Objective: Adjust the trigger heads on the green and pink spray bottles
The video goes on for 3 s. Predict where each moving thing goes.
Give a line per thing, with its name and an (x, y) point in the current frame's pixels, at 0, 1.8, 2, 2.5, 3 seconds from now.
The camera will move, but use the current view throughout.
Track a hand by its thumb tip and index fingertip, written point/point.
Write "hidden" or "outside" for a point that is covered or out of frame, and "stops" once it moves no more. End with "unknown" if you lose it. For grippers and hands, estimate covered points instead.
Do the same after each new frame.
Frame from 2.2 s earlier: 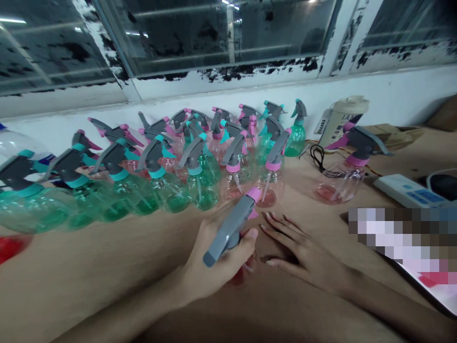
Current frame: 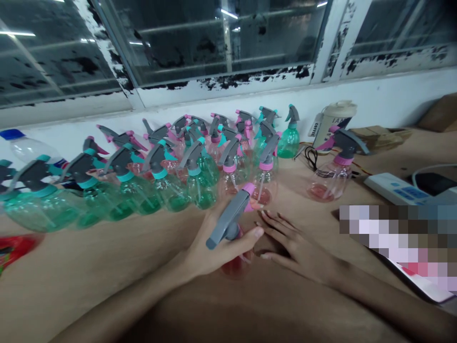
pink spray bottle with grey trigger head: (233, 243) (294, 174) stops
pink spray bottle with grey trigger head: (333, 176) (333, 176) (333, 176) (330, 174) (305, 247)
left hand: (259, 229)/(257, 202) (277, 254)/(288, 226) (273, 252)/(283, 228) (269, 260)/(278, 243) (258, 269)/(255, 234)
right hand: (265, 258)/(257, 223) (297, 182)/(304, 169) (336, 180)/(336, 181) (324, 170)/(330, 165) (290, 245)/(296, 227)

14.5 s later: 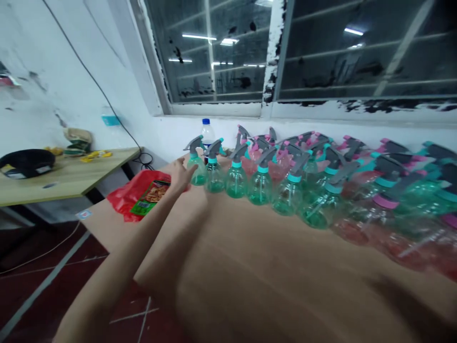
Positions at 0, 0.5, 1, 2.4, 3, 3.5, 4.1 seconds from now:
green spray bottle with grey trigger head: (196, 169) (184, 167) (356, 252) (450, 286) (432, 265) (436, 264) (427, 271)
left hand: (194, 164)/(188, 159) (190, 167)/(179, 159) (341, 263)/(318, 226) (454, 273)/outside (429, 258)/(454, 252) (427, 260)/(440, 255) outside/(454, 251)

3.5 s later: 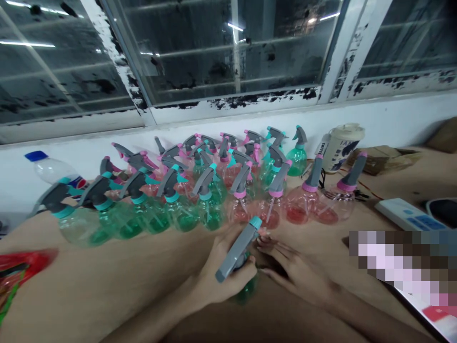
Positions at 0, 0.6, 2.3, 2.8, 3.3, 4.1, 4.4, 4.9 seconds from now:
left hand: (250, 258)/(256, 249) (264, 251)/(261, 242) (258, 252)/(259, 252) (254, 252)/(252, 256) (266, 253)/(262, 243) (262, 252)/(261, 223) (264, 252)/(259, 225) (266, 250)/(256, 236)

